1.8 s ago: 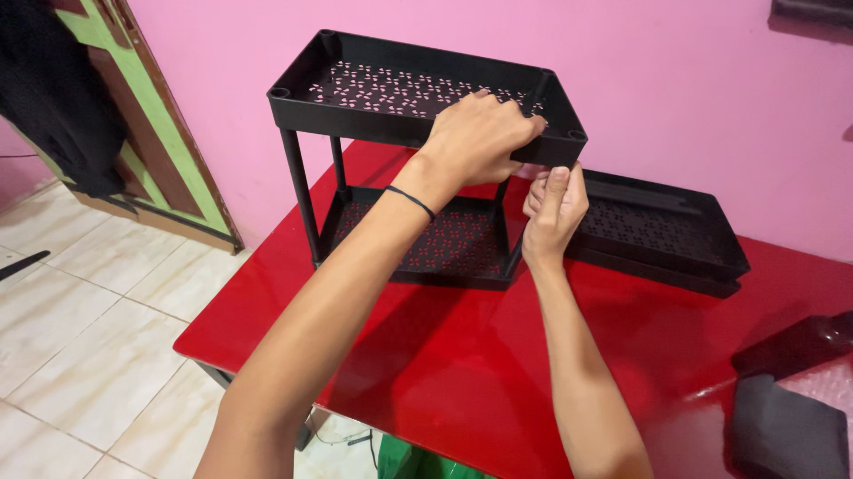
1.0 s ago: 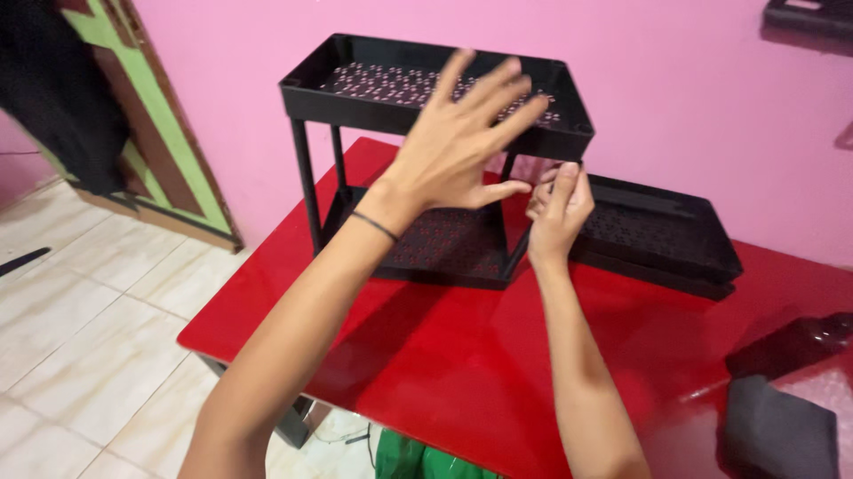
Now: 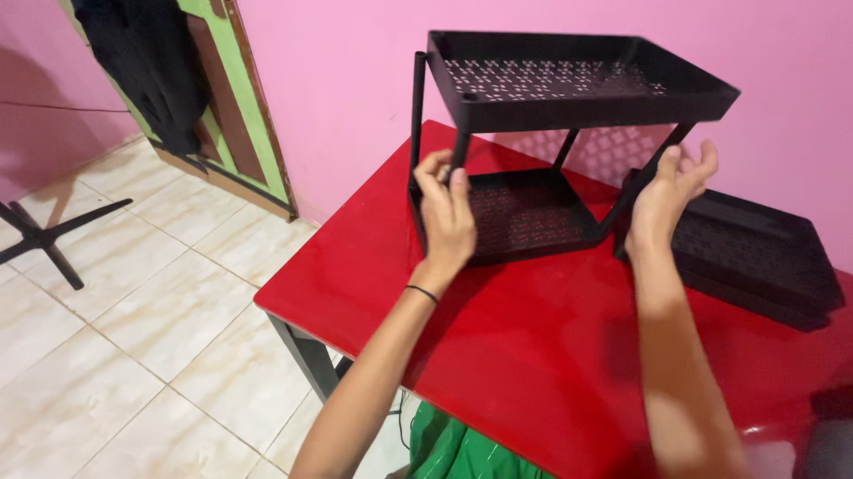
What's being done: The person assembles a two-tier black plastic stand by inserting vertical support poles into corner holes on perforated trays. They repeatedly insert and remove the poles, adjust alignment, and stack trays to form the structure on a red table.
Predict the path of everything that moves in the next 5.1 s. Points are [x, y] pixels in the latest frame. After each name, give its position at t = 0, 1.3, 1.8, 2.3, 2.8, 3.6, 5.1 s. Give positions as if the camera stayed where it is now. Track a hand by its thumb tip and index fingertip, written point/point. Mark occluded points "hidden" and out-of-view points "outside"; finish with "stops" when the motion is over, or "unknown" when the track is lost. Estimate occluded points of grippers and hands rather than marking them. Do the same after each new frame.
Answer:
black perforated plastic tray: [566, 80] [589, 101] [576, 79] [659, 79] [730, 133] [694, 327] [668, 363]
black perforated tray with upright poles: [513, 216] [506, 250] [509, 248] [495, 238] [496, 211] stops
black plastic support pole: [642, 180] hidden hidden hidden hidden [644, 142] [644, 142]
left hand: [459, 172]/[442, 149] [569, 175]/[627, 118] [567, 170]/[621, 99] [644, 182]/[697, 152] [681, 265]/[707, 256] [601, 399]/[608, 395] [546, 326]/[578, 287]
right hand: [679, 148]/[695, 135] [640, 169]/[616, 174] [650, 173]/[621, 180] [563, 165]/[576, 151] [590, 208]/[609, 194] [844, 388]/[847, 371] [725, 470]/[737, 452]

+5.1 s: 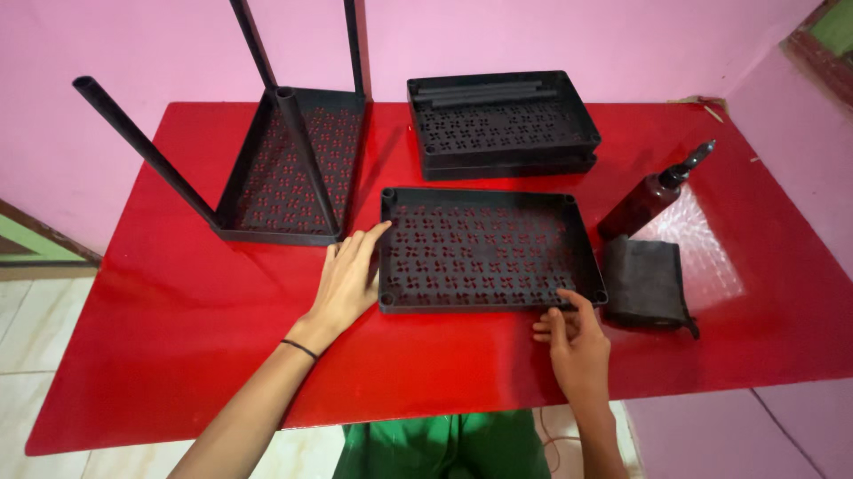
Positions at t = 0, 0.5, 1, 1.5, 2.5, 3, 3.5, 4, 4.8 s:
black perforated plastic tray: [485, 251] [510, 241] [509, 233] [504, 240] [495, 246] stops
left hand: [379, 274]/[385, 224] [423, 285]/[408, 232] [438, 307]/[432, 270] [438, 310]/[427, 257] [419, 310]/[411, 300] stops
right hand: [553, 312]/[558, 292] [538, 327]/[541, 304] [498, 301]/[507, 270] [499, 302]/[509, 274] [495, 287]/[503, 263] [491, 176]/[491, 140] [489, 170]/[488, 151] [488, 161]/[486, 154] [484, 169]/[481, 152]

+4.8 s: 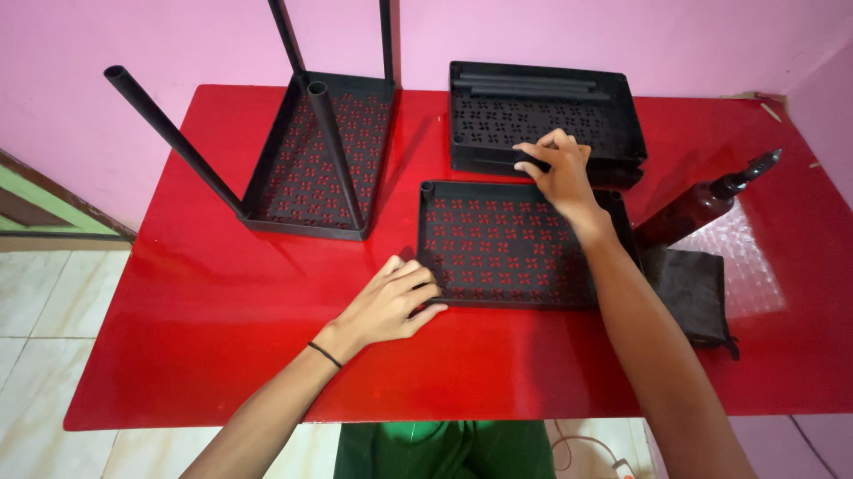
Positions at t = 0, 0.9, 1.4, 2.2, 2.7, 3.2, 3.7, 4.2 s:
black perforated plastic tray: [520, 245] [518, 242] [515, 241] [506, 239] [517, 235] [507, 260] [509, 268] [513, 269]
stack of black trays holding spare poles: [546, 120] [552, 118] [552, 117] [551, 119] [530, 142] [544, 172] [548, 191] [546, 193]
left hand: [441, 310]/[431, 300] [440, 308]/[430, 298] [438, 307]/[428, 296] [435, 306]/[429, 300] [453, 279]/[446, 270] [457, 274]/[431, 218] [455, 272]/[421, 204] [457, 271]/[421, 202]
right hand: [517, 167]/[516, 150] [518, 168]/[520, 148] [517, 167]/[524, 151] [520, 163]/[525, 146] [504, 198]/[507, 178] [516, 236]/[518, 221] [520, 253]/[521, 238] [517, 257]/[520, 241]

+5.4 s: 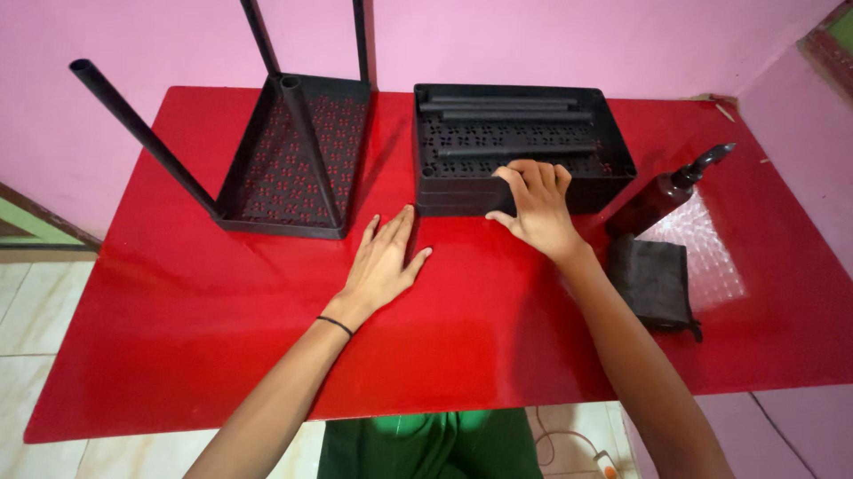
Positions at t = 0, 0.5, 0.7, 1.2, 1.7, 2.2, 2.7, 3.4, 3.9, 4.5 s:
black perforated plastic tray: [500, 209] [498, 183] [496, 175] [494, 171] [506, 176] [506, 176] [506, 176] [506, 176] hidden hidden
black perforated tray with upright poles: [296, 157] [296, 157] [296, 157] [296, 157] [296, 157] [296, 157] [296, 157] [283, 175] [279, 231] [284, 226]
stack of black trays holding spare poles: [517, 140] [519, 116] [517, 113] [517, 110] [514, 118] stops
black plastic support pole: [361, 37] [361, 37] [361, 37] [361, 37] [361, 37] [361, 37] [361, 37] [305, 78] [264, 133] [343, 216]
left hand: [428, 251]/[406, 203] [452, 200]/[408, 154] [452, 211]/[407, 162] [451, 217]/[415, 164] [443, 205]/[412, 161] [436, 195]/[409, 159] [437, 194]/[413, 161] [371, 234]/[331, 193] [271, 277]/[245, 276] [373, 220]/[347, 185]
right hand: [490, 218]/[498, 176] [490, 193]/[497, 147] [489, 185]/[501, 139] [490, 178]/[503, 134] [472, 197]/[510, 144] [474, 194]/[500, 149] [466, 206]/[470, 166] [454, 216]/[449, 184] [449, 222]/[444, 192] [408, 238]/[409, 198]

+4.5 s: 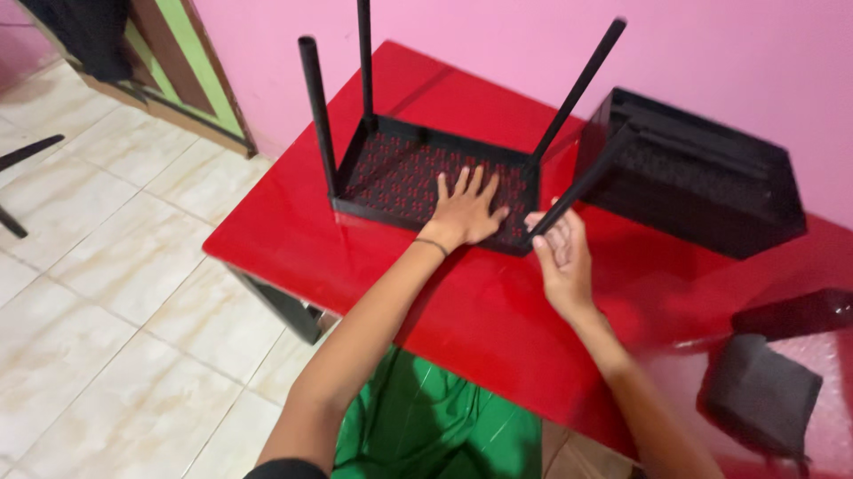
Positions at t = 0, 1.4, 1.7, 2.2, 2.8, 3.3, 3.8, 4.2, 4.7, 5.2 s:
black perforated tray with upright poles: [433, 184] [452, 182] stops
black plastic support pole: [581, 182] [577, 205] [575, 205] [587, 202] stops
left hand: [506, 209]/[494, 170] [516, 280]/[509, 253] [519, 275]/[506, 249] [532, 272]/[522, 242] [534, 273]/[516, 249] [535, 277]/[517, 256] [533, 269]/[525, 244] [538, 272]/[517, 254] [532, 262]/[521, 243] [540, 266]/[522, 249]
right hand: [539, 237]/[556, 201] [508, 240]/[530, 250] [509, 234]/[533, 252] [541, 226]/[540, 230] [531, 223]/[551, 244] [530, 220]/[548, 252] [533, 230]/[542, 232] [531, 222]/[555, 250] [532, 220]/[549, 228] [532, 220]/[566, 241]

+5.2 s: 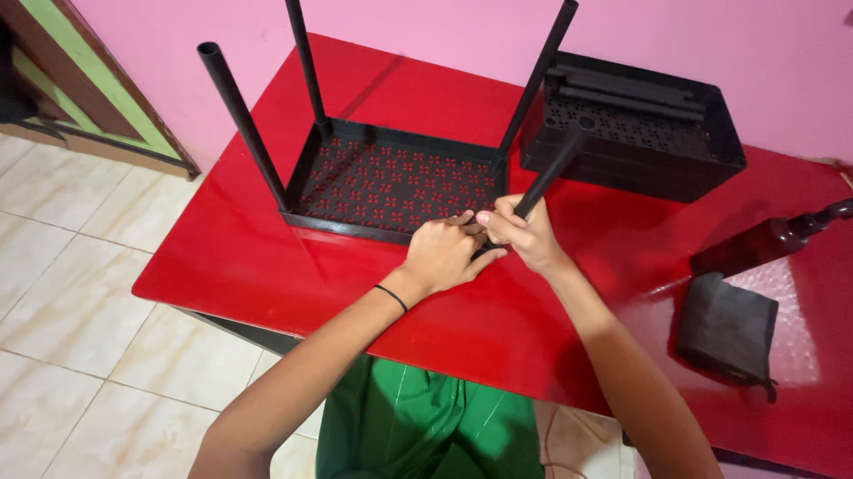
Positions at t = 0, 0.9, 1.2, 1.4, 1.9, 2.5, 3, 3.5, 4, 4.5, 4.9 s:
left hand: [501, 253]/[482, 237] [494, 251]/[475, 241] [498, 254]/[478, 236] [493, 253]/[481, 235] [501, 254]/[481, 238] [486, 252]/[484, 218] [502, 252]/[480, 235] [489, 250]/[481, 222] stops
right hand: [485, 208]/[523, 224] [483, 215]/[504, 228] [485, 220]/[511, 231] [482, 223]/[500, 221] [495, 223]/[521, 228] [475, 221]/[504, 216] [482, 205]/[519, 225] [480, 222]/[500, 229] [480, 232]/[513, 209] [472, 230]/[506, 207] [481, 227]/[508, 210]

